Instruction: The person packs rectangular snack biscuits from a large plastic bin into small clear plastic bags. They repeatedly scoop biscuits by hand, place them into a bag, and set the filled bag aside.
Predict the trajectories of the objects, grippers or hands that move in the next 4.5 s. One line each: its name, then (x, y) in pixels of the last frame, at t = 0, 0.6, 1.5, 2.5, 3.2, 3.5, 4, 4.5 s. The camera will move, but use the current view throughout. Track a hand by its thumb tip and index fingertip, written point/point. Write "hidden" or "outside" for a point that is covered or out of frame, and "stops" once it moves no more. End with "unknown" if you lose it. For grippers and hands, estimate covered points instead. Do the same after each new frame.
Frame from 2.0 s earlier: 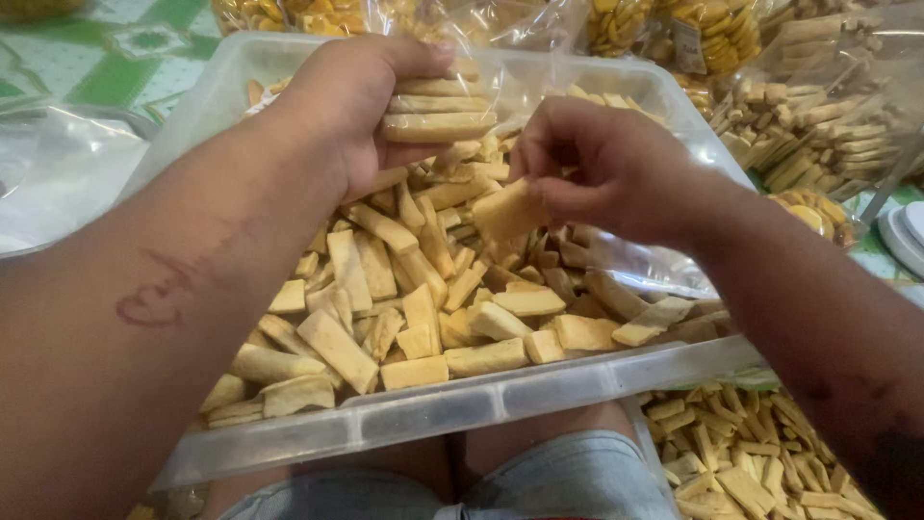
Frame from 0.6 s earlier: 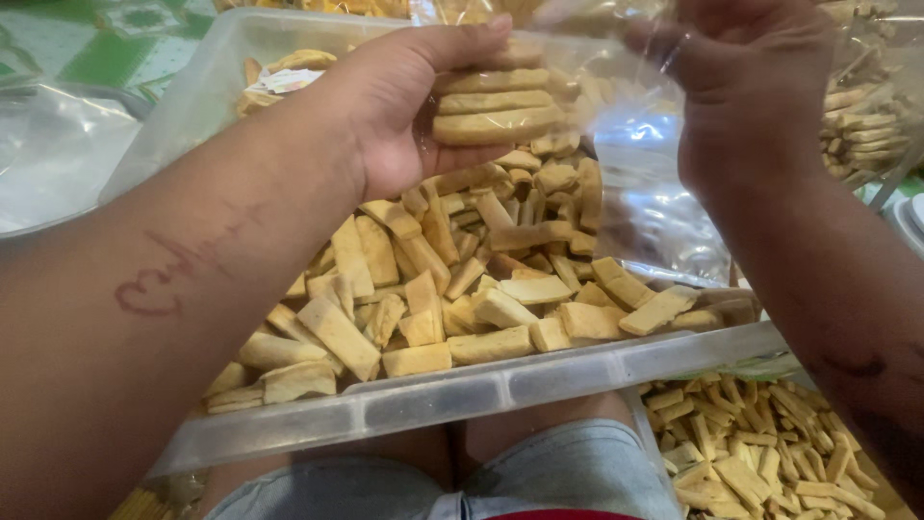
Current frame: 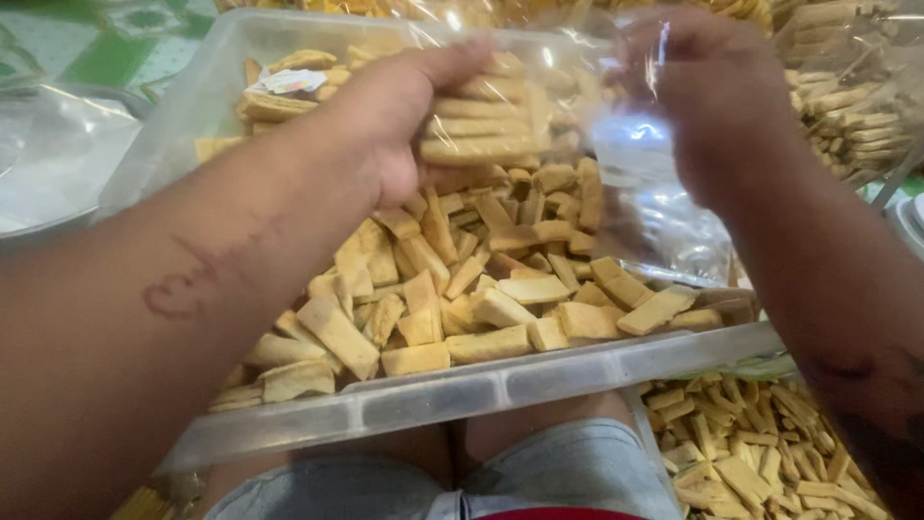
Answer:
clear plastic bag of stacked biscuits: (505, 104) (476, 81) (533, 114) (459, 84) (458, 76) (466, 80) (470, 78) (462, 75)
left hand: (486, 34)/(493, 74) outside/(455, 32) (518, 49)/(529, 74) outside/(449, 29) outside/(443, 20) outside/(454, 27) outside/(458, 32) outside/(452, 23)
right hand: (613, 82)/(606, 81) (560, 166)/(539, 158) (571, 63)/(558, 59) (542, 259)/(466, 254) (501, 247)/(424, 211) (482, 255)/(430, 212) (490, 268)/(424, 237) (522, 204)/(471, 167)

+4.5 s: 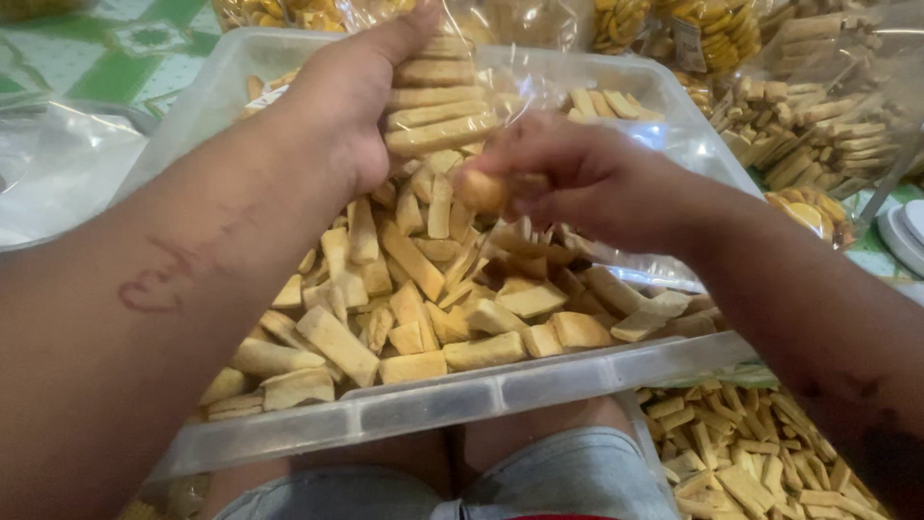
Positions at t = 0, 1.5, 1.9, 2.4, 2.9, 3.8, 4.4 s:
clear plastic bag of stacked biscuits: (455, 87) (511, 99) (520, 112) (511, 111) (493, 98) (448, 75) (446, 64)
browned rectangular biscuit: (488, 191) (496, 27) (487, 47) (474, 50) (462, 32) hidden hidden
left hand: outside/(445, 37) (486, 14)/(498, 50) (514, 60)/(519, 84) (500, 68)/(504, 89) (493, 61)/(495, 83) (448, 22)/(446, 31) (437, 10)/(438, 13)
right hand: (515, 210)/(464, 174) (598, 68)/(577, 75) (550, 85)/(562, 96) (546, 105)/(548, 103) (549, 102)/(541, 119) (569, 226)/(556, 226) (546, 261)/(537, 246)

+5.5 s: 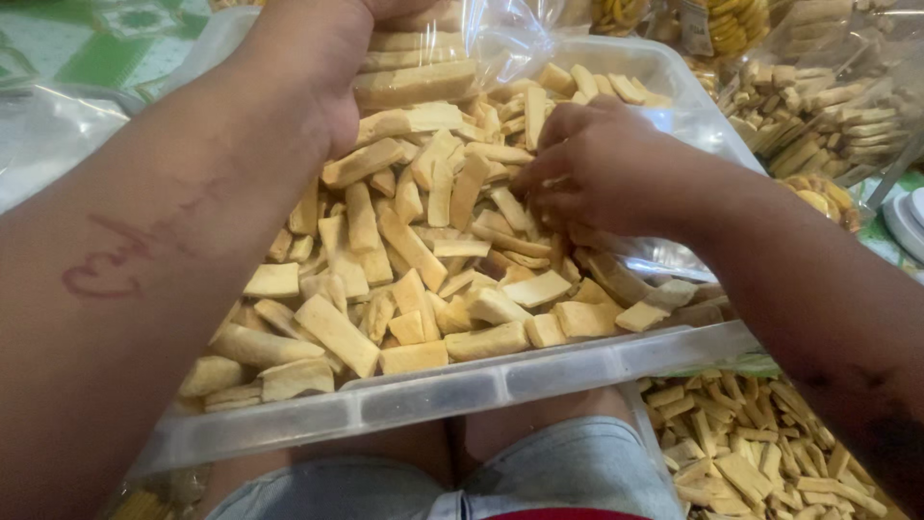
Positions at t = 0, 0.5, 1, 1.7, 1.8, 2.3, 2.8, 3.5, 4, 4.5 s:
clear plastic bag of stacked biscuits: (440, 43) (441, 42) (449, 43) (512, 79) (513, 76) (508, 91) (518, 115) (536, 151) stops
browned rectangular biscuit: hidden hidden hidden (483, 3) outside (496, 12) (502, 44) (521, 88) stops
flat yellow biscuit: hidden hidden (627, 3) (562, 62) (556, 66) (532, 83) hidden hidden hidden hidden
left hand: outside outside/(425, 6) outside (512, 19)/(512, 45) (522, 45)/(516, 61) (516, 66)/(481, 32) (541, 101)/(553, 98) (363, 96)/(320, 62) (283, 97)/(275, 82) (290, 91)/(267, 70)
right hand: (537, 207)/(517, 189) (555, 231)/(542, 209) (658, 9)/(646, 9) (592, 69)/(613, 79) (593, 79)/(606, 85) (592, 88)/(586, 78) (583, 70)/(601, 30) (571, 84)/(597, 107) (561, 91)/(596, 115) (559, 95)/(598, 114)

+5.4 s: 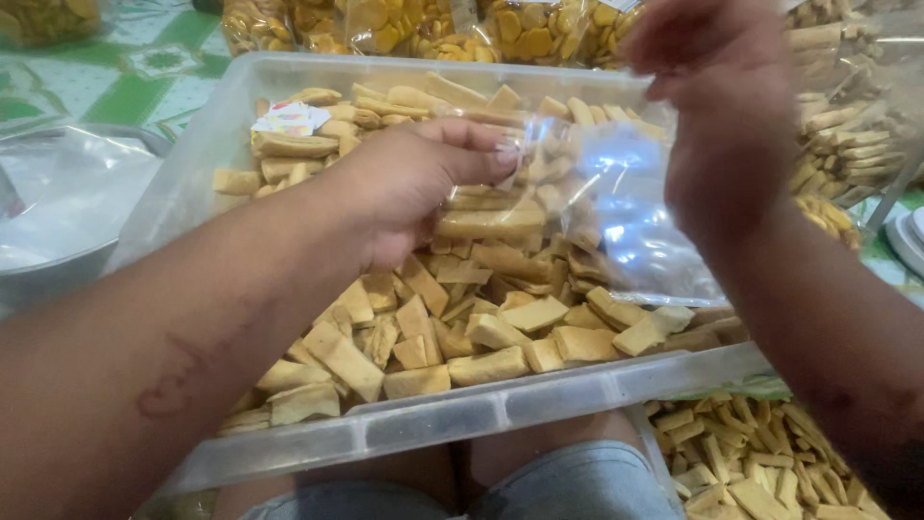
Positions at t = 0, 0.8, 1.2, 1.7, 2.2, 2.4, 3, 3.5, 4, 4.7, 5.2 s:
clear plastic bag of stacked biscuits: (517, 176) (493, 139) (517, 130) (532, 151) (498, 122) (87, 226) hidden hidden hidden hidden hidden
clear plastic bag, initially empty: hidden hidden hidden hidden hidden hidden (643, 234) (641, 207) (584, 199) (579, 130) (524, 111)
small printed paper label: (508, 149) (642, 52) (568, 115) hidden hidden hidden hidden hidden hidden hidden hidden
left hand: (506, 161)/(510, 153) (456, 137)/(480, 95) (470, 119)/(500, 98) (493, 140)/(528, 117) (462, 181)/(459, 94) (263, 153)/(234, 61) (189, 157)/(126, 53) (412, 27)/(334, 51) (523, 151)/(525, 123) (540, 68)/(512, 148) (535, 137)/(546, 135)
right hand: (640, 78)/(641, 26) (651, 48)/(671, 43) (604, 104)/(614, 98) (563, 140)/(544, 127) (576, 134)/(560, 128) (591, 118)/(580, 96) (600, 201)/(626, 191) (602, 106)/(622, 110) (569, 102)/(557, 88) (649, 26)/(619, 78) (673, 41)/outside

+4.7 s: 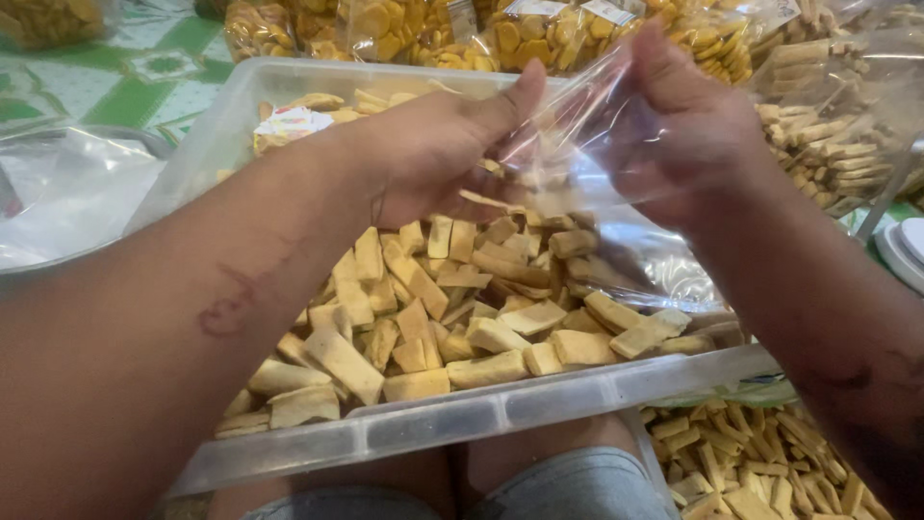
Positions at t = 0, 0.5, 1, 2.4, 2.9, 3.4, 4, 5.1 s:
clear plastic bag, initially empty: (577, 137) (524, 118) (501, 151) (414, 105) (406, 88) (411, 90) stops
left hand: (540, 77)/(512, 155) (534, 144)/(544, 142) (474, 100)/(493, 122) (361, 44)/(386, 66) (340, 30)/(366, 55) (347, 26)/(372, 38) (345, 23)/(377, 41) outside/(387, 13)
right hand: (645, 38)/(616, 88) (668, 53)/outside (479, 248)/(448, 176) (537, 167)/(535, 125) (498, 188)/(479, 137) (499, 172)/(483, 135) (512, 148)/(524, 141) (505, 157)/(497, 155)

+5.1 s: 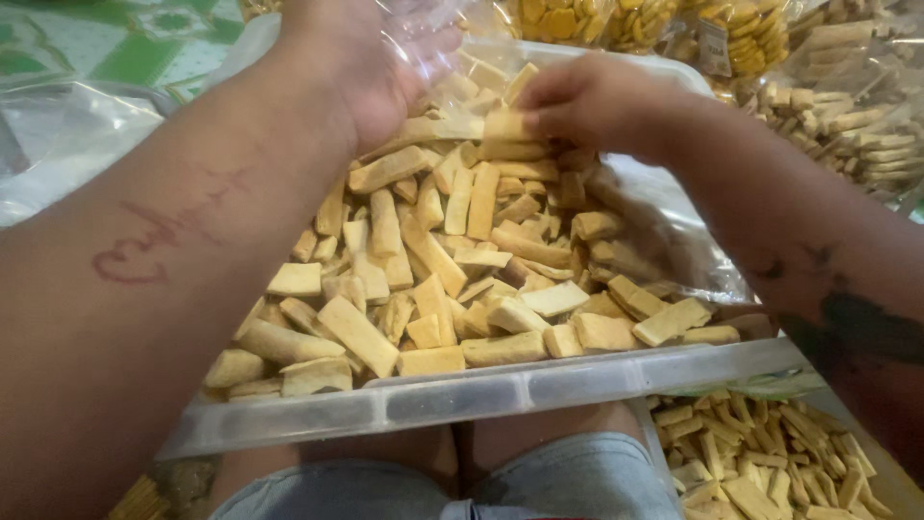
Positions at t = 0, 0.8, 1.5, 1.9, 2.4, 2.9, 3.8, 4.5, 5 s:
clear plastic bag, initially empty: (433, 61) (446, 58) (427, 43) (424, 48) (416, 42) (490, 31) (434, 76) (468, 61) (549, 84)
handful of rectangular biscuits: (513, 127) (517, 123) (377, 171) (393, 187) (481, 173) (581, 62) (501, 129) (447, 53) (538, 90)
left hand: outside outside outside outside outside (442, 47)/(462, 62) (446, 70)/(452, 77) (516, 29)/(524, 34) (483, 14)/(520, 86)
right hand: (531, 130)/(522, 128) (527, 134)/(518, 134) (405, 176)/(386, 150) (402, 202)/(389, 171) (524, 177)/(486, 132) (563, 67)/(576, 32) (488, 148)/(486, 91) (498, 113)/(520, 58) (578, 127)/(572, 66)

